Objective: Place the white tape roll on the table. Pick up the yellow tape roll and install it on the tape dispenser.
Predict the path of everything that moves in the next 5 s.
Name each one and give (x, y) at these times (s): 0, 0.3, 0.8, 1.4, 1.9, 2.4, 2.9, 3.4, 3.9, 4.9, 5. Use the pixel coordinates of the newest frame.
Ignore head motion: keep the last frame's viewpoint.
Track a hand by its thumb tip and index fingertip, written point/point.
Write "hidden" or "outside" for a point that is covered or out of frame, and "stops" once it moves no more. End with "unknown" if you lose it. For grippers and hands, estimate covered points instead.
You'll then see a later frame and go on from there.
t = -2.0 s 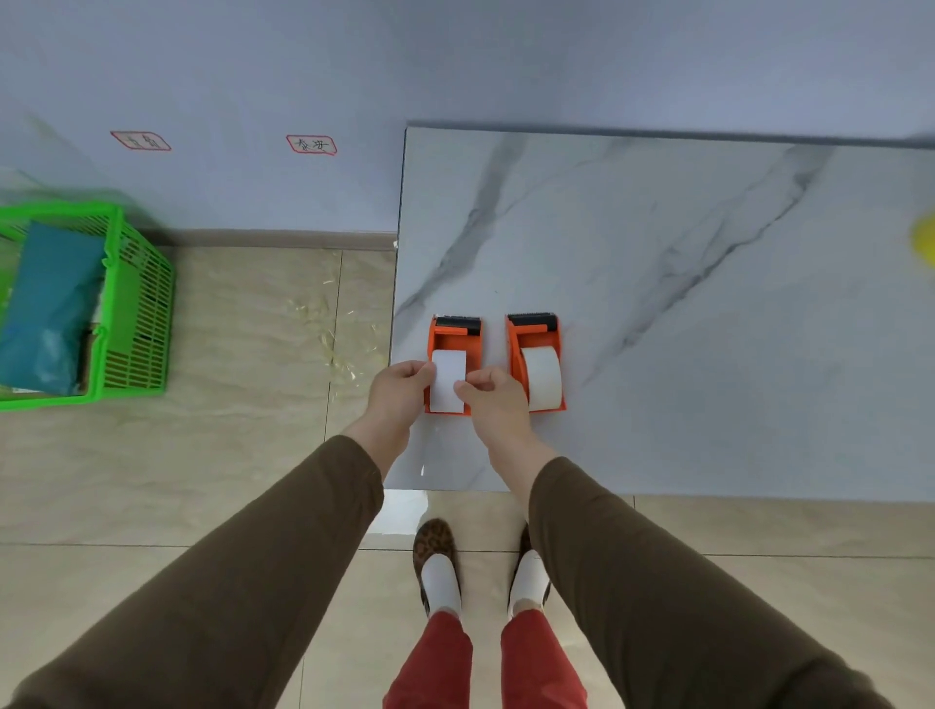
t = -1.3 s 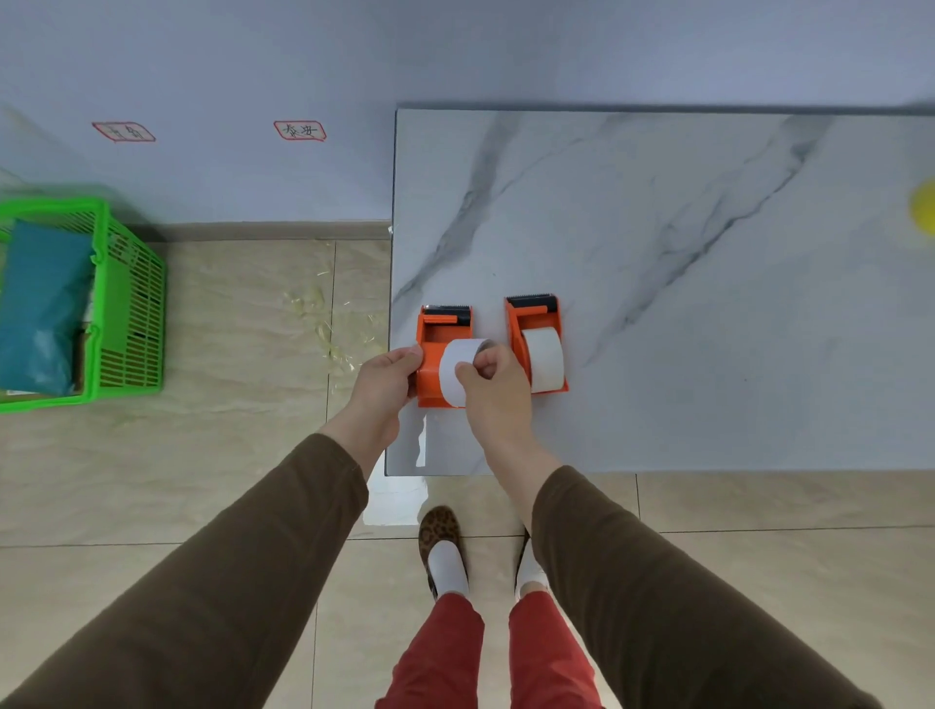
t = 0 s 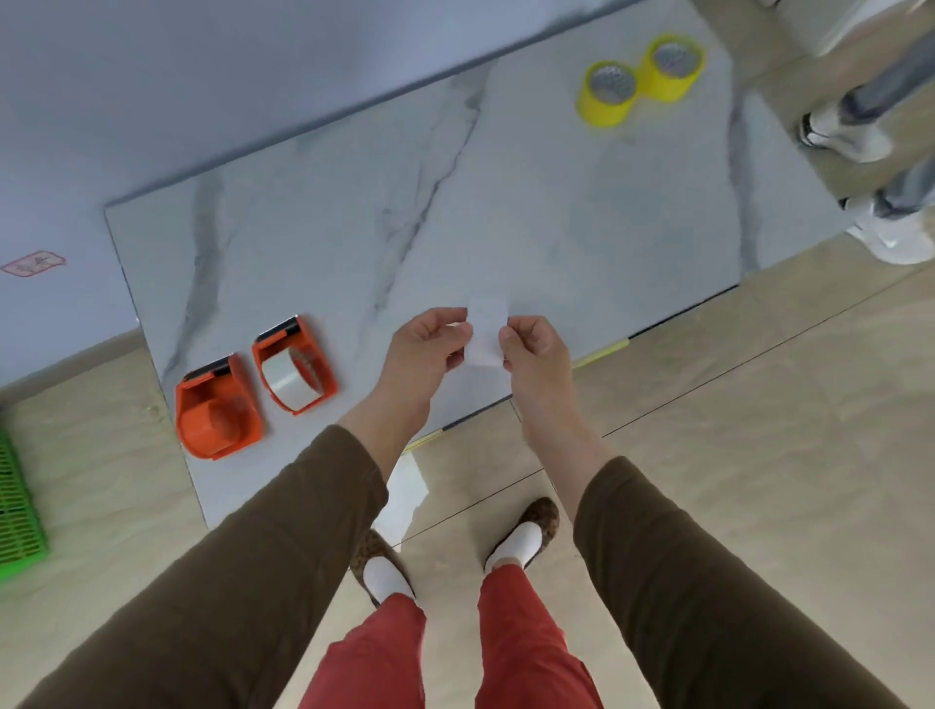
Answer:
white tape roll: (486, 330) (571, 297) (623, 217) (726, 157) (681, 75) (661, 55) (668, 49) (625, 57) (607, 91) stops
yellow tape roll: (608, 92) (608, 92) (608, 92) (608, 92) (608, 92) (608, 92) (599, 97) (586, 84) (592, 93) (545, 238) (529, 277)
left hand: (466, 331)/(471, 320) (556, 294)/(557, 284) (614, 213)/(615, 203) (728, 155)/(733, 143) (684, 74)/(686, 63) (654, 57)/(660, 46) (629, 111)/(621, 103) (615, 81)/(609, 76) (616, 90)/(613, 70) (549, 232)/(559, 236) (537, 275)/(543, 279)
right hand: (508, 334)/(501, 331) (595, 297)/(587, 293) (646, 215)/(643, 210) (748, 151)/(750, 148) (705, 66)/(695, 72) (681, 41)/(680, 40) (687, 34)/(684, 35) (645, 52)/(646, 56) (625, 88)/(617, 96) (560, 224)/(557, 229) (547, 265)/(539, 271)

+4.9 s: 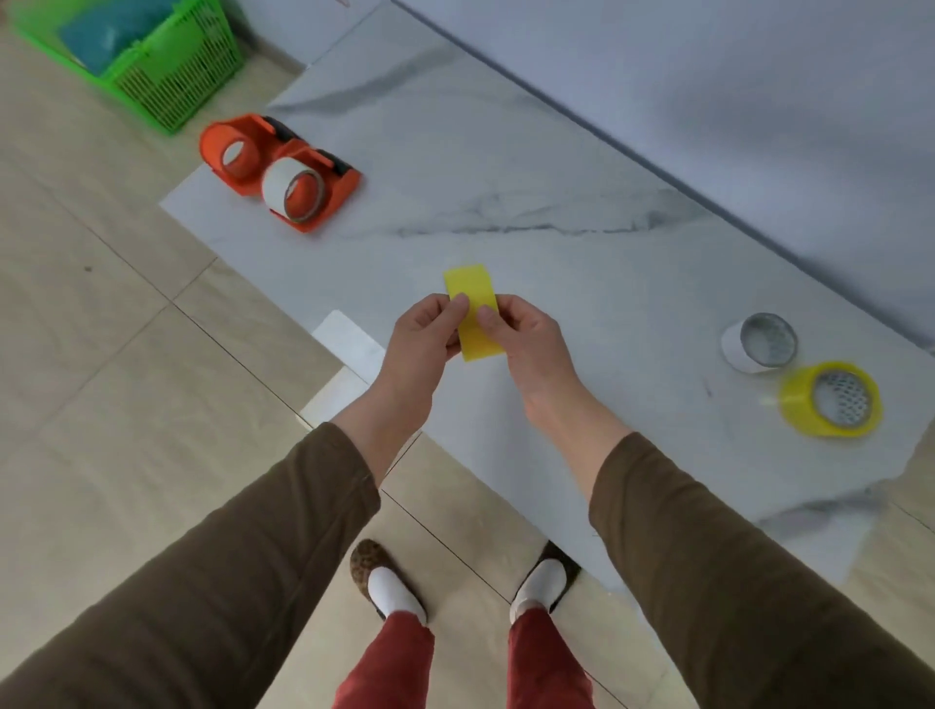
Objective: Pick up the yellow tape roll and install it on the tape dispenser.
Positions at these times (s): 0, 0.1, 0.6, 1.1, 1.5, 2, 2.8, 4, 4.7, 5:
yellow tape roll: (473, 311) (426, 315) (260, 271) (144, 187) (92, 136) (152, 83) (211, 117) (200, 121) (184, 102) (191, 118)
orange tape dispenser: (241, 151) (241, 151) (241, 151) (241, 151) (241, 151) (241, 151) (240, 139) (216, 109) (201, 86) (214, 96)
left hand: (463, 302)/(475, 320) (410, 309)/(427, 327) (230, 262)/(240, 274) (109, 167)/(105, 175) (58, 102)/(50, 113) (131, 55)/(131, 67) (225, 131)/(218, 135) (189, 84)/(207, 120) (171, 80)/(186, 94) (162, 88)/(202, 117)
right hand: (477, 309)/(469, 308) (427, 315)/(418, 311) (251, 269)/(249, 267) (128, 177)/(126, 175) (68, 132)/(64, 123) (128, 55)/(126, 64) (204, 102)/(203, 108) (186, 98)/(208, 99) (187, 62)/(220, 82) (217, 65)/(206, 73)

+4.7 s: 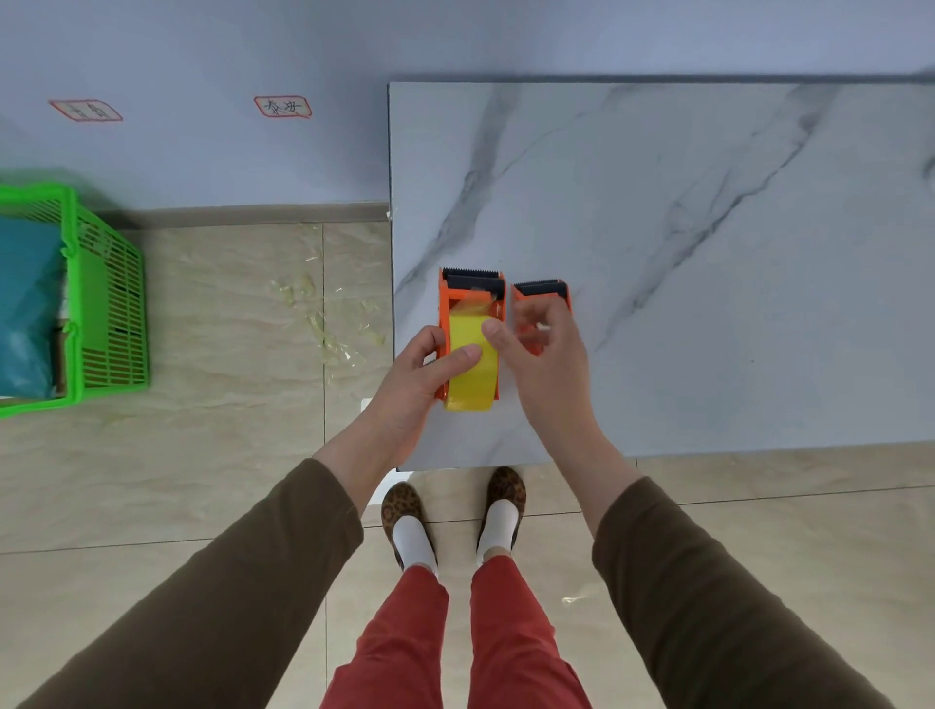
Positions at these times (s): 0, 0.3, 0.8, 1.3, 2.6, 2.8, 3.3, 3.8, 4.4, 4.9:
yellow tape roll: (470, 361) (486, 370) (502, 377) (505, 392) (449, 358) (453, 365) (447, 356) (453, 350) (452, 352) (444, 352)
orange tape dispenser: (470, 330) (483, 328) (491, 329) (514, 349) (456, 320) (459, 331) (444, 340) (455, 326) (452, 328) (448, 334)
left hand: (482, 353)/(466, 351) (498, 371)/(473, 359) (510, 388)/(481, 357) (512, 397)/(521, 396) (458, 343)/(466, 327) (458, 343)/(472, 339) (457, 314)/(461, 323) (465, 312)/(454, 324) (455, 323)/(452, 345) (487, 322)/(456, 286)
right hand: (488, 321)/(507, 311) (505, 298)/(510, 316) (525, 321)/(524, 325) (537, 281)/(547, 296) (498, 270)/(450, 284) (496, 292)/(440, 306) (467, 328)/(449, 349) (467, 335)/(451, 332) (471, 342)/(459, 338) (526, 330)/(521, 319)

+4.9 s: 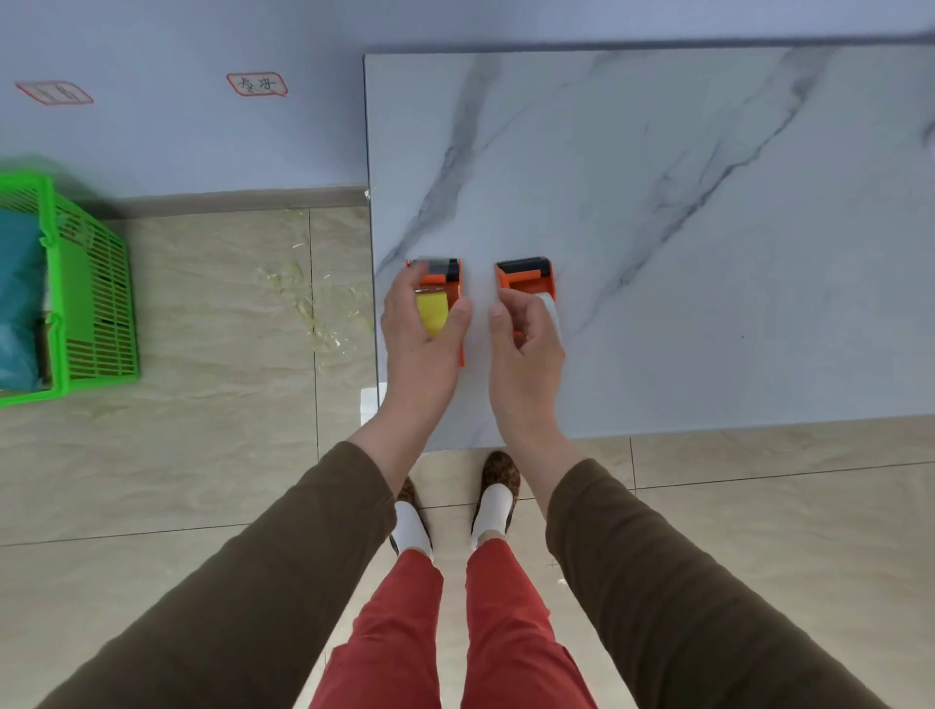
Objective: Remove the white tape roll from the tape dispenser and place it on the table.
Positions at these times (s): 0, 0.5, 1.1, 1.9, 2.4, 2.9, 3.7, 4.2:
white tape roll: (545, 311) (541, 326) (580, 314) (616, 327) (734, 415) (931, 505) outside outside
left hand: (462, 298)/(430, 262) (524, 320)/(523, 324) (521, 314)/(538, 323) (523, 315)/(500, 292) (697, 393)/(714, 398) (885, 475)/(874, 468) outside outside
right hand: (502, 306)/(498, 295) (554, 318)/(551, 315) (587, 303)/(579, 312) (625, 324)/(610, 330) (725, 410)/(708, 406) (907, 495)/(896, 475) outside outside

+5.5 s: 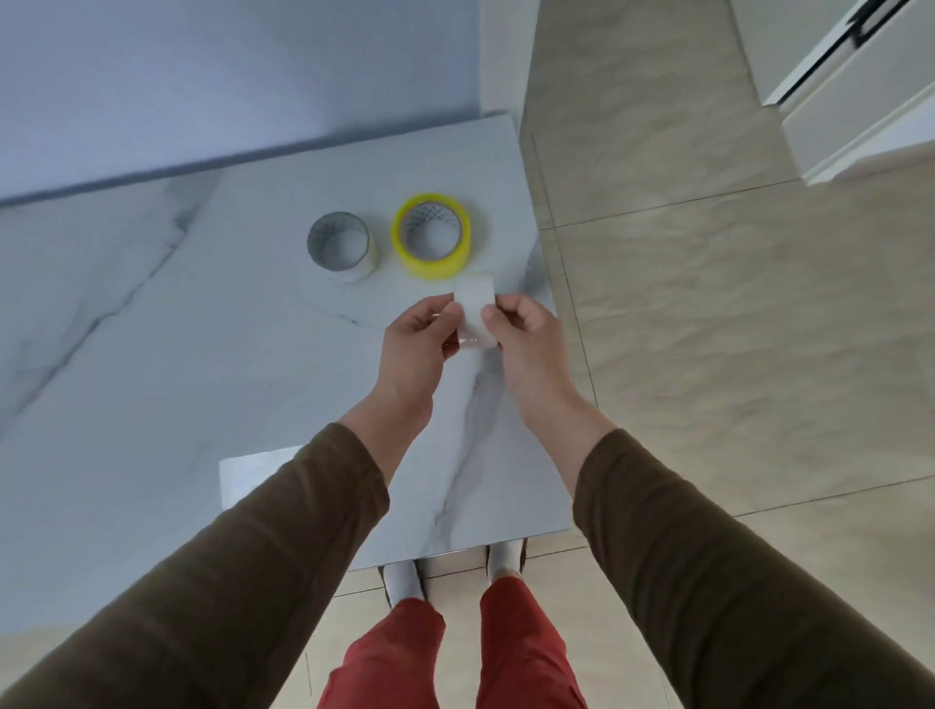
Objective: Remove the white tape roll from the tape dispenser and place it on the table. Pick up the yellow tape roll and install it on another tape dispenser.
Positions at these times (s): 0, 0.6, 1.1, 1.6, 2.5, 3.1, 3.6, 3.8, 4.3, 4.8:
white tape roll: (475, 310) (493, 248) (451, 208) (437, 228) (436, 234) (436, 234) hidden hidden hidden hidden
yellow tape roll: (431, 235) (433, 234) (409, 276) (370, 302) (248, 424) (26, 680) outside outside outside outside
left hand: (454, 311)/(467, 306) (440, 274)/(446, 257) (406, 282)/(410, 277) (367, 300)/(377, 296) (225, 435)/(246, 418) outside outside outside outside outside
right hand: (486, 309)/(484, 307) (502, 246)/(501, 244) (454, 220)/(452, 223) (430, 243)/(434, 247) (246, 421)/(247, 403) (18, 680)/(13, 661) outside outside outside outside

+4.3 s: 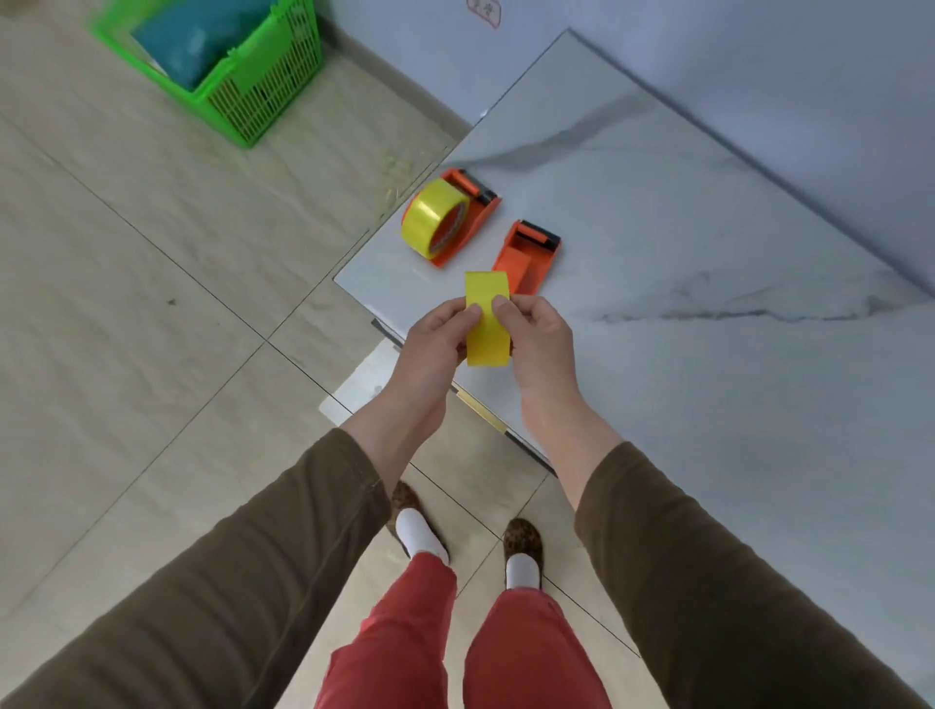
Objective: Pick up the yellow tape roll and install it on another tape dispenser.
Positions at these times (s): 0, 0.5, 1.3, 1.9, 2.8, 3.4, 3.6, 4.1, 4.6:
yellow tape roll: (488, 319) (488, 219) (559, 199) (583, 220) (573, 271) (569, 253) (574, 245) (547, 271) (534, 255)
left hand: (476, 312)/(493, 309) (481, 212)/(495, 208) (544, 192)/(557, 201) (548, 241)/(563, 233) (508, 232)/(507, 222) (559, 233)/(565, 241) (561, 245)/(572, 247) (517, 256)/(513, 263) (526, 234)/(539, 255)
right hand: (494, 300)/(495, 304) (497, 206)/(497, 206) (556, 225)/(564, 207) (561, 240)/(570, 237) (600, 289)/(587, 275) (622, 288)/(606, 281) (575, 241)/(567, 237) (568, 274)/(557, 263) (550, 253)/(545, 240)

